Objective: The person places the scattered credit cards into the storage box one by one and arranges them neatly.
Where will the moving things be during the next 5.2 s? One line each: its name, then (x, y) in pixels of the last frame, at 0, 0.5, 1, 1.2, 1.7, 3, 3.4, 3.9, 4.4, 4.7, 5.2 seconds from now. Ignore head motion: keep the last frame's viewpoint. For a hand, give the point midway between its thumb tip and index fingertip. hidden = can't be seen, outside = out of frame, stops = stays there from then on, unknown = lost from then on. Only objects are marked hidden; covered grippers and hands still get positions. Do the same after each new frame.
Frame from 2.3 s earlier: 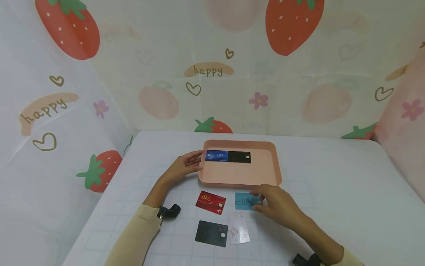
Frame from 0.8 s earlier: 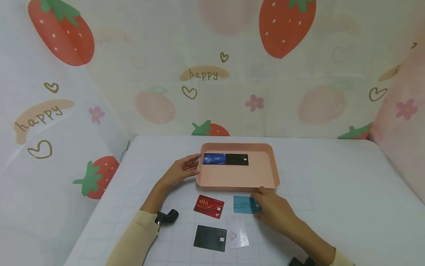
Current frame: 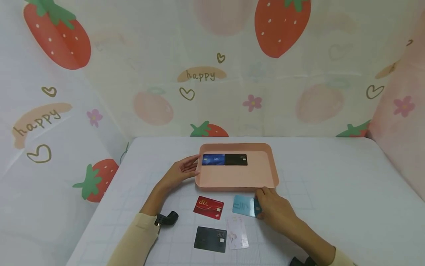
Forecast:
light blue VIP card: (246, 206) (247, 207) (247, 210) (246, 210) (245, 206) (247, 194) (251, 184) (255, 175) (257, 163) (255, 159) (252, 155)
right hand: (252, 204) (252, 203) (250, 203) (249, 201) (249, 197) (250, 185) (254, 178) (257, 168) (259, 156) (257, 153) (254, 150)

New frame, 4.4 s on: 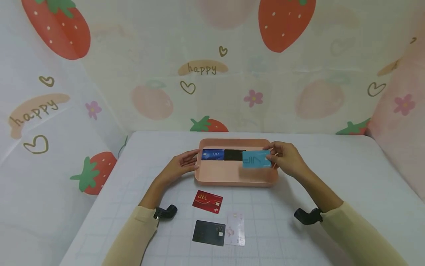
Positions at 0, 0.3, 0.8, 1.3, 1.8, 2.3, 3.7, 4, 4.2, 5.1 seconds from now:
light blue VIP card: (257, 159) (255, 155) (252, 151) (247, 152) (246, 151) (246, 152) stops
right hand: (259, 152) (257, 149) (254, 146) (250, 145) stops

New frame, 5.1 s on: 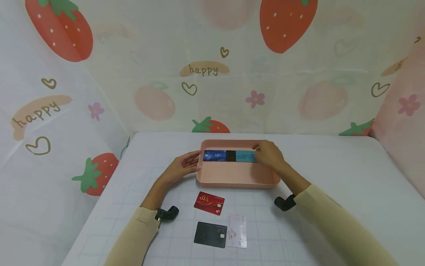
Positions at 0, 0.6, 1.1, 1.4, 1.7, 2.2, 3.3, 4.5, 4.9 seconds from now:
right hand: (250, 149) (239, 161) (235, 181) (232, 193) (229, 207) (231, 217) (231, 224) (233, 218) (234, 217)

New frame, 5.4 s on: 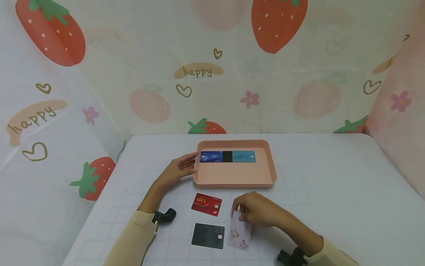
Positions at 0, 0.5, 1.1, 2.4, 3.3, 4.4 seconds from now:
pale pink floral card: (240, 231) (240, 224) (237, 210) (236, 171) (227, 165) (213, 167)
right hand: (231, 212) (234, 205) (235, 193) (237, 161) (230, 158) (217, 160)

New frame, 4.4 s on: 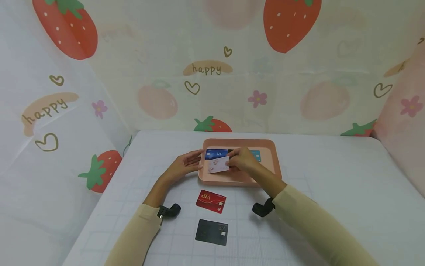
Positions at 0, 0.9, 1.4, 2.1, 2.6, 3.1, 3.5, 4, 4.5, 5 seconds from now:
right hand: (222, 158) (221, 161) (221, 163) (223, 163) (223, 162) (224, 168) (224, 177) (220, 194) (215, 211) (215, 219)

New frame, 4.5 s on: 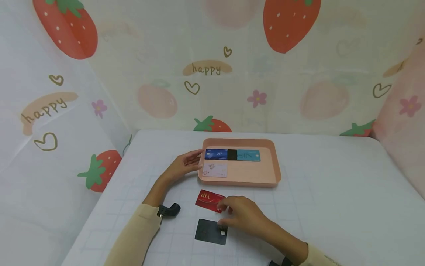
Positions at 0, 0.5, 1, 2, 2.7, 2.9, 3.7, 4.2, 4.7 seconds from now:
dark gray card: (211, 231) (211, 231) (211, 231) (212, 232) (211, 233) (211, 233) (212, 233) (211, 230) (217, 216)
right hand: (215, 211) (215, 219) (215, 224) (218, 226) (216, 226) (216, 226) (216, 223) (216, 220) (220, 206)

